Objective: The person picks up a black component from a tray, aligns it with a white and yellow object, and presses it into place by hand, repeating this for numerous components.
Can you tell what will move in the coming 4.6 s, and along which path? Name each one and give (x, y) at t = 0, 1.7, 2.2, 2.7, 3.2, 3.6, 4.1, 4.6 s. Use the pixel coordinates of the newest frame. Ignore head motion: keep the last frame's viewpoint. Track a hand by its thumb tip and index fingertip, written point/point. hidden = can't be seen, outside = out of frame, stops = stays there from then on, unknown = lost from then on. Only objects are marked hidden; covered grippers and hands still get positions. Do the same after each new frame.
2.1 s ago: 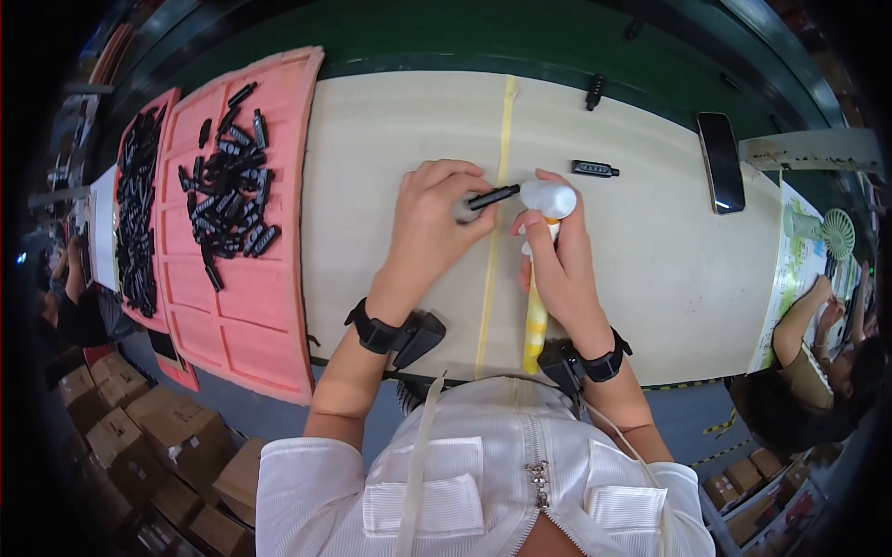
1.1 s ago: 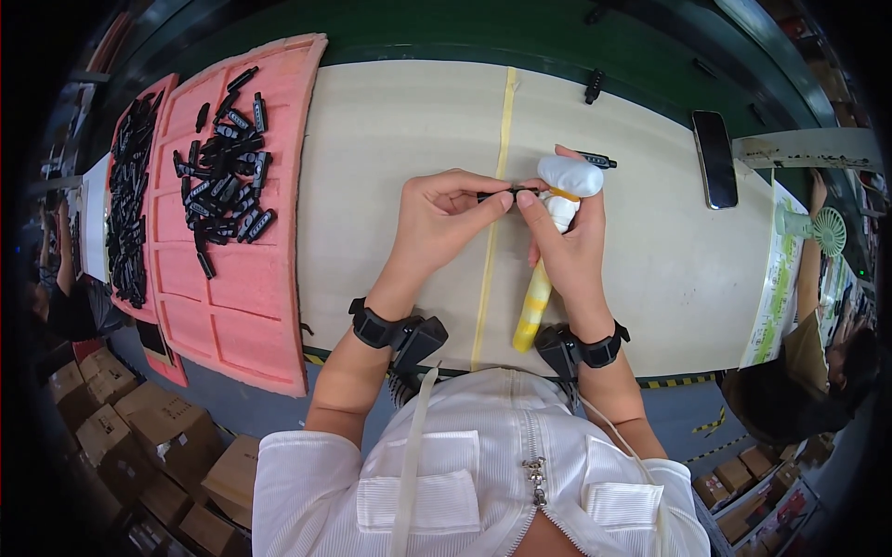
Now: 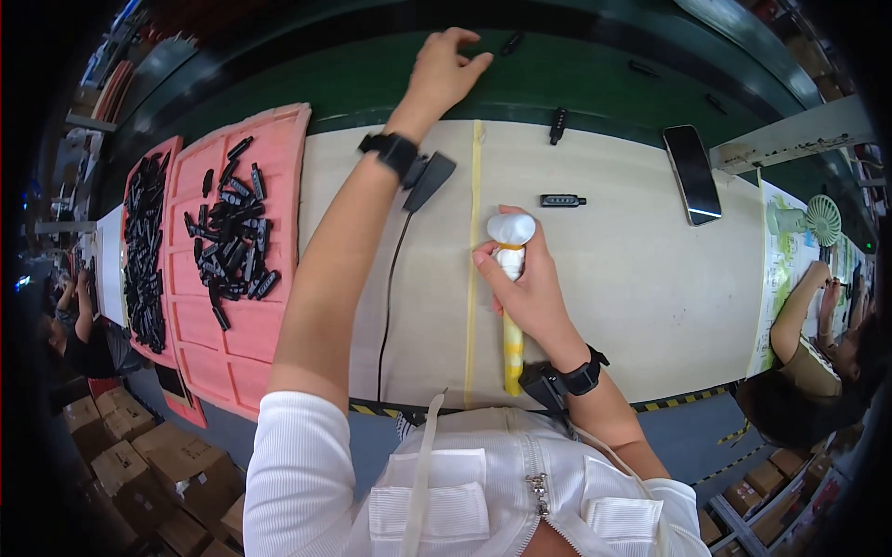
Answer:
black plastic component: (510, 43) (447, 267) (398, 250) hidden hidden hidden hidden hidden
black plastic component: (643, 68) (643, 68) (643, 68) (643, 68) (536, 44) (480, 195) (455, 238) (473, 244)
left hand: (481, 57)/(469, 39) (477, 255)/(475, 235) (390, 251)/(388, 234) (379, 126)/(384, 109) (507, 51)/(507, 36) (465, 206)/(460, 187) (471, 246)/(466, 227) (481, 253)/(480, 231)
right hand: (479, 257)/(499, 214) (497, 240)/(523, 199) (477, 258)/(502, 213) (475, 261)/(495, 217) (470, 266)/(487, 218) (497, 252)/(505, 215) (481, 248)/(488, 208) (505, 235)/(532, 196)

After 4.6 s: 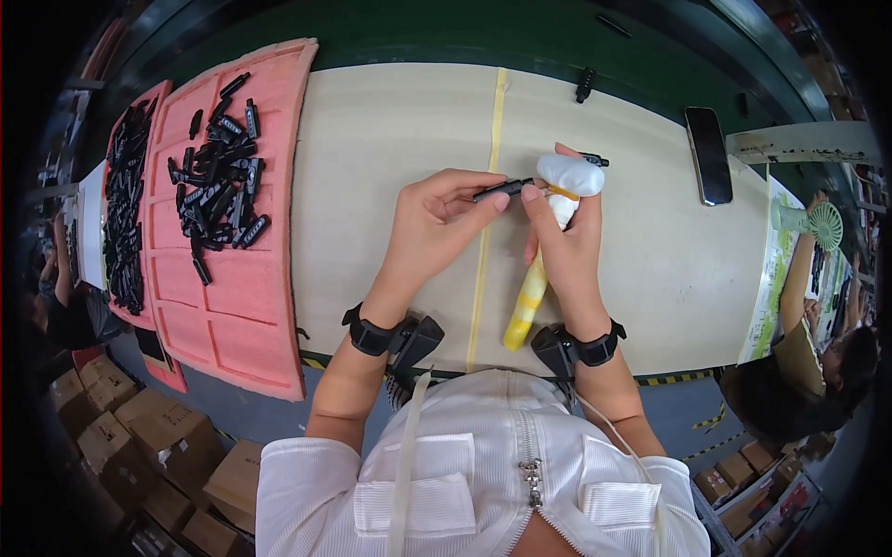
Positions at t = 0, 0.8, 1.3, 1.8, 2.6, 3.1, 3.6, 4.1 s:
white-headed mallet with yellow handle: (548, 244) (533, 250) (535, 250) (542, 249) (520, 249) (550, 246) (544, 249) (533, 250)
black plastic component: (503, 189) (280, 153) hidden hidden hidden hidden hidden hidden
black plastic component: (584, 85) (584, 85) (584, 85) (540, 114) (483, 196) (504, 199) (508, 204) hidden
left hand: (501, 203)/(501, 181) (275, 174)/(289, 155) (563, 103)/(556, 68) (514, 134)/(513, 116) (487, 207)/(485, 189) (498, 212)/(496, 196) (487, 206)/(489, 194) (321, 48)/(324, 32)
right hand: (531, 186)/(558, 151) (500, 208)/(528, 164) (510, 204)/(532, 166) (524, 202)/(544, 163) (505, 208)/(518, 161) (531, 192)/(555, 155) (516, 200)/(549, 152) (500, 210)/(528, 165)

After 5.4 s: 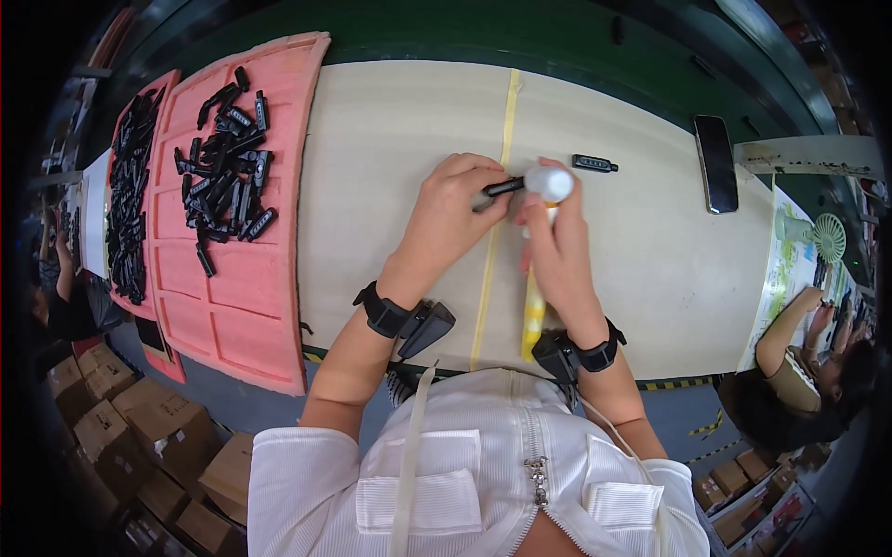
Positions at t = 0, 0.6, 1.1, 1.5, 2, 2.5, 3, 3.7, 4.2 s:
white-headed mallet with yellow handle: (539, 246) (557, 249) (583, 247) (598, 246) (571, 247) (538, 256) (540, 249) (557, 251) (545, 255)
black plastic component: (503, 187) (520, 198) (240, 158) hidden hidden hidden hidden hidden hidden
black plastic component: (594, 163) (594, 163) (594, 163) (594, 163) (518, 180) (506, 188) (507, 190) (524, 198) (489, 183)
left hand: (503, 199)/(503, 175) (517, 204)/(517, 189) (248, 154)/(273, 134) (550, 159)/(558, 141) (513, 193)/(516, 174) (500, 202)/(504, 177) (502, 204)/(504, 179) (518, 208)/(525, 182) (484, 195)/(490, 152)
right hand: (531, 197)/(543, 161) (535, 197)/(566, 155) (589, 185)/(611, 158) (634, 192)/(647, 164) (584, 191)/(590, 157) (529, 209)/(537, 174) (528, 202)/(539, 166) (536, 196)/(565, 158) (537, 200)/(541, 165)

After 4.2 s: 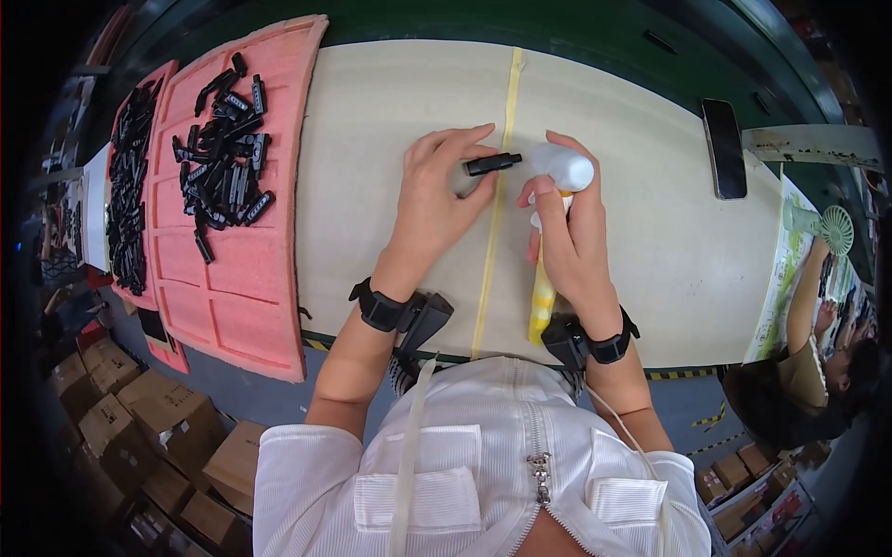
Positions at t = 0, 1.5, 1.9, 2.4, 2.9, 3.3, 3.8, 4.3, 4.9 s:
white-headed mallet with yellow handle: (551, 237) (548, 234) (536, 230) (571, 225) (564, 229) (558, 227) (552, 229) (557, 228) (576, 223)
black plastic component: (492, 163) (520, 153) (505, 167) (536, 168) (532, 175) hidden hidden hidden hidden
black plastic component: hidden hidden hidden hidden outside outside outside (523, 150) (531, 157)
left hand: (487, 176)/(493, 131) (509, 163)/(507, 142) (514, 180)/(517, 163) (525, 179)/(529, 164) (507, 178)/(508, 162) (262, 47)/(263, 36) outside (510, 166)/(512, 140) (515, 175)/(517, 152)
right hand: (542, 179)/(546, 144) (545, 181)/(548, 151) (531, 178)/(541, 141) (555, 163)/(583, 136) (538, 176)/(567, 141) (530, 179)/(557, 144) (527, 186)/(549, 148) (555, 174)/(557, 143) (564, 161)/(579, 137)

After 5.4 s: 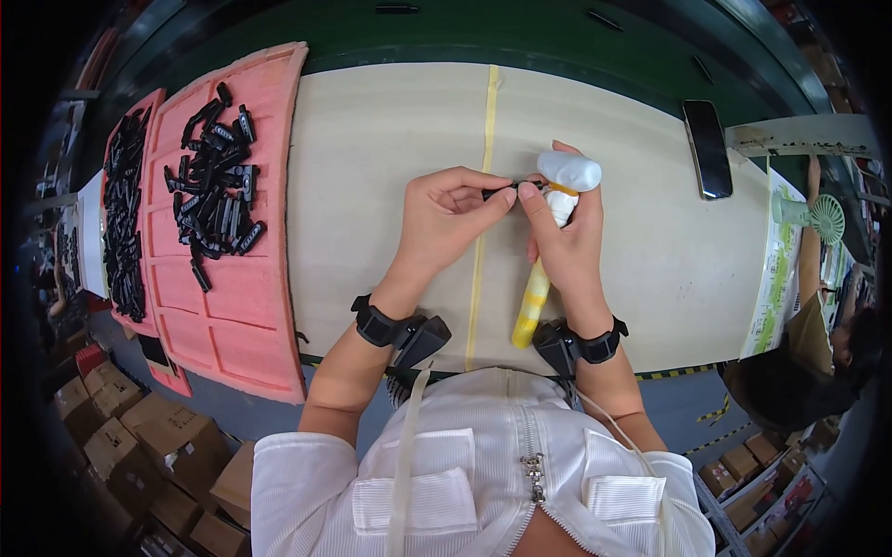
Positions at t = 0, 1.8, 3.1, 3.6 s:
black plastic component: (397, 8) (493, 179) hidden hidden
black plastic component: (604, 19) (604, 19) (604, 19) (467, 12)
left hand: (506, 198)/(506, 180) (489, 193)/(489, 169) (326, 55)/(330, 37) (453, 25)/(458, 6)
right hand: (526, 184)/(554, 149) (520, 195)/(531, 161) (512, 198)/(531, 164) (511, 203)/(528, 167)

